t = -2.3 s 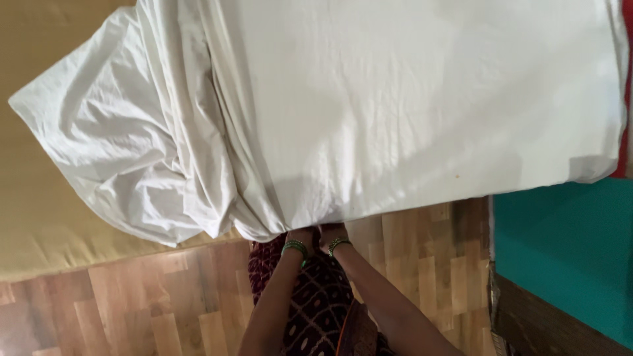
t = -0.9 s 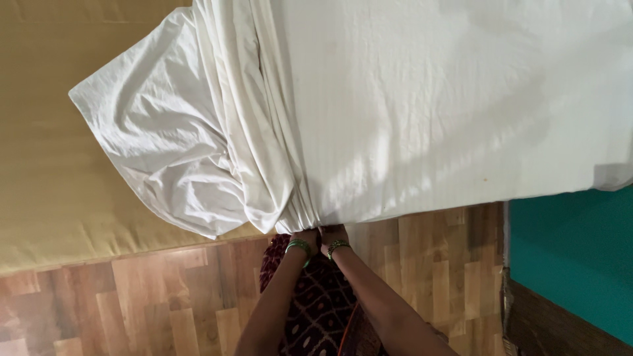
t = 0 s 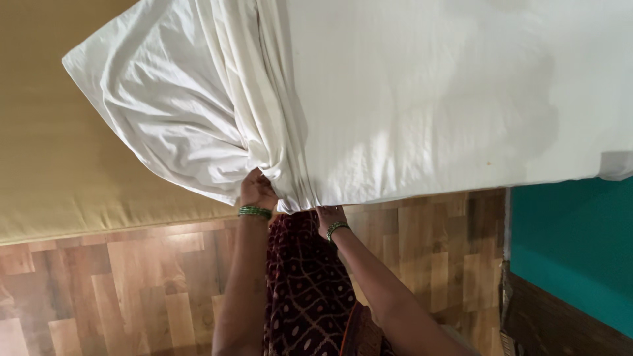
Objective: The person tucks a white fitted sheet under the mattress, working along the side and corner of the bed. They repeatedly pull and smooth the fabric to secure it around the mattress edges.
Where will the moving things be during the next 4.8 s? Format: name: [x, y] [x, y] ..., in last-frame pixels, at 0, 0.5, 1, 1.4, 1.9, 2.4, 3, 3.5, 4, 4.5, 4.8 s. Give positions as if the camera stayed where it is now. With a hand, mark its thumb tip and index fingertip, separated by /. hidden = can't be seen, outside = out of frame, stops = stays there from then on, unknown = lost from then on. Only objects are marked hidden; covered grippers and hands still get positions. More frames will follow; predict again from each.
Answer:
left hand: [260, 166]/[267, 167] [193, 233]/[197, 208] [260, 159]/[259, 160] [207, 179]/[213, 168] [178, 223]/[173, 217] [289, 203]/[286, 209] [276, 221]/[280, 222] [276, 204]/[270, 199] [301, 232]/[299, 207] [308, 218]/[303, 207] [306, 225]/[302, 215]
right hand: [324, 225]/[319, 209] [326, 226]/[319, 207] [326, 223]/[319, 205] [328, 223]/[318, 202] [327, 226]/[320, 207] [316, 227]/[312, 204] [313, 227]/[309, 207] [314, 228]/[306, 203] [309, 227]/[304, 205] [306, 220]/[306, 212] [310, 221]/[305, 206]

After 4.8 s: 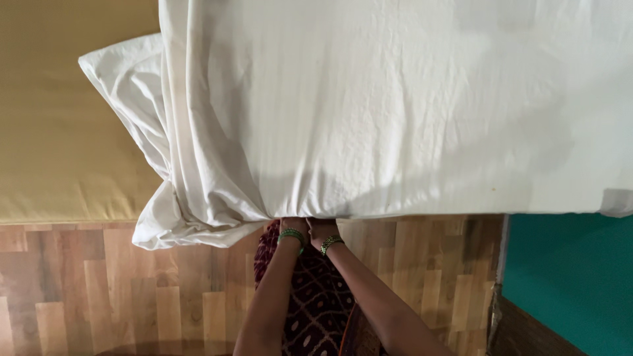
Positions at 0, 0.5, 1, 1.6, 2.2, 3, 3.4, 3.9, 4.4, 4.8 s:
white fitted sheet: [368, 111] [368, 114] [373, 106] [365, 113] [367, 109] [365, 115] [353, 118] [355, 117] [360, 116] [361, 116]
left hand: [306, 233]/[303, 222] [290, 235]/[282, 213] [289, 231]/[286, 224] [290, 236]/[287, 221] [272, 240]/[274, 224] [267, 234]/[267, 229] [254, 188]/[244, 189] [219, 194]/[215, 198] [261, 234]/[266, 228] [266, 240]/[267, 216]
right hand: [311, 229]/[307, 214] [296, 238]/[290, 211] [291, 223]/[292, 218] [292, 231]/[291, 218] [274, 238]/[278, 222] [272, 234]/[277, 223] [257, 207]/[263, 208] [229, 224]/[236, 226] [259, 230]/[259, 214] [263, 227]/[265, 219]

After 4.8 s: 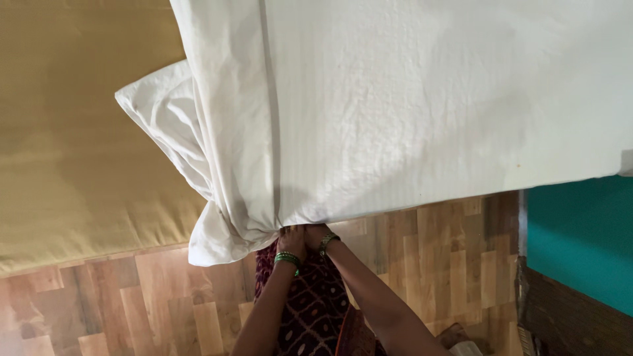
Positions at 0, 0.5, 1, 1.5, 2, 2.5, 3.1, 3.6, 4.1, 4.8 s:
left hand: [301, 242]/[299, 218] [305, 246]/[305, 230] [307, 246]/[303, 227] [307, 243]/[303, 221] [290, 248]/[286, 228] [288, 248]/[288, 229] [288, 251]/[288, 226] [292, 250]/[289, 228] [296, 247]/[301, 222] [292, 230]/[298, 229]
right hand: [297, 229]/[297, 222] [313, 230]/[309, 215] [313, 233]/[315, 227] [318, 235]/[312, 220] [289, 243]/[290, 225] [288, 246]/[292, 228] [286, 250]/[294, 228] [283, 239]/[287, 225] [306, 241]/[310, 222] [302, 239]/[309, 223]

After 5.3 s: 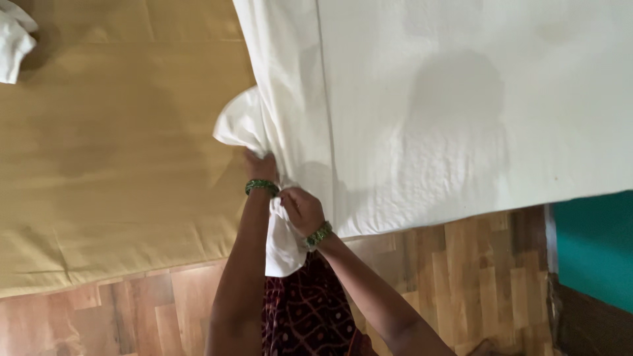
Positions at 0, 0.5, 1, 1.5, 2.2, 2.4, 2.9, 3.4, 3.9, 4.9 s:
white fitted sheet: [410, 114] [393, 104] [384, 103] [388, 82] [337, 82] [340, 83] [324, 91] [324, 88] [328, 80] [310, 83]
left hand: [270, 149]/[250, 140] [182, 224]/[159, 234] [236, 154]/[232, 145] [247, 127]/[235, 121] [100, 168]/[117, 158] [118, 149]/[125, 143] [254, 157]/[207, 136] [286, 169]/[239, 130] [282, 166]/[240, 128] [212, 147]/[211, 145]
right hand: [285, 195]/[282, 196] [256, 149]/[270, 142] [263, 153]/[258, 145] [290, 123]/[309, 99] [293, 122]/[311, 99] [293, 122]/[302, 101] [291, 122]/[305, 101] [282, 120]/[284, 118] [272, 149]/[268, 129] [246, 175]/[255, 155]

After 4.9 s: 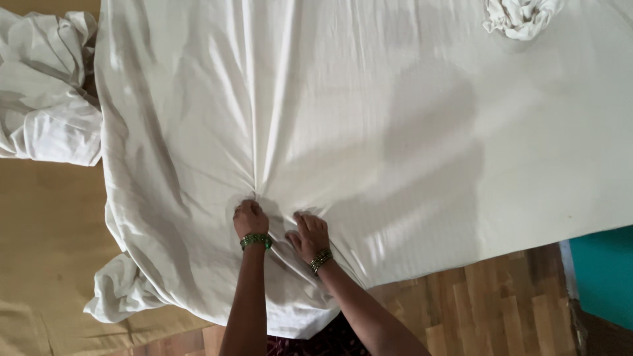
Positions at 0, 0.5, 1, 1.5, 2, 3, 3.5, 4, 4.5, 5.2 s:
white fitted sheet: [341, 146] [334, 147] [337, 147] [335, 147] [336, 147] [328, 158] [332, 165] [343, 168] [344, 175] [340, 187]
left hand: [254, 206]/[254, 204] [215, 186]/[200, 177] [243, 183]/[217, 181] [209, 212]/[197, 202] [213, 181]/[209, 181] [219, 214]/[205, 218] [202, 235]/[197, 233] [237, 253]/[238, 254] [221, 313]/[233, 300] [149, 352]/outside
right hand: [287, 231]/[295, 213] [269, 236]/[270, 229] [263, 242]/[265, 236] [248, 243]/[249, 244] [242, 246]/[248, 243] [256, 260]/[260, 262] [270, 268]/[270, 264] [280, 279]/[283, 278] [304, 277]/[306, 273] [301, 272]/[307, 271]

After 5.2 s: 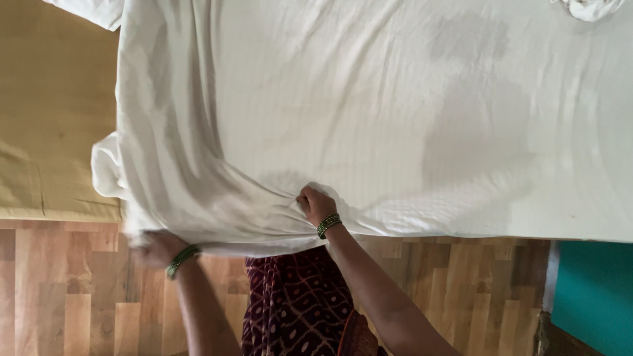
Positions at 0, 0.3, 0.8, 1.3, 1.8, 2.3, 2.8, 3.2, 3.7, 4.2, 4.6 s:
white fitted sheet: [356, 124] [349, 128] [349, 124] [345, 121] [347, 117] [344, 119] [342, 118] [342, 116] [344, 120] [340, 127] [338, 134]
left hand: [138, 228]/[138, 236] [37, 243]/[49, 231] [233, 204]/[226, 193] [255, 215]/[258, 215] [233, 178]/[212, 186] [218, 192]/[215, 196] [187, 177]/[182, 181] [211, 181]/[201, 184] [197, 186]/[193, 187] [289, 227]/[287, 217] [289, 234]/[293, 231]
right hand: [298, 197]/[303, 197] [301, 197]/[306, 197] [298, 200]/[309, 196] [282, 223]/[291, 219] [270, 226]/[275, 225] [255, 228]/[264, 226] [245, 226]/[256, 226] [246, 226]/[257, 224] [263, 228]/[258, 215] [307, 227]/[309, 222] [306, 239]/[305, 237]

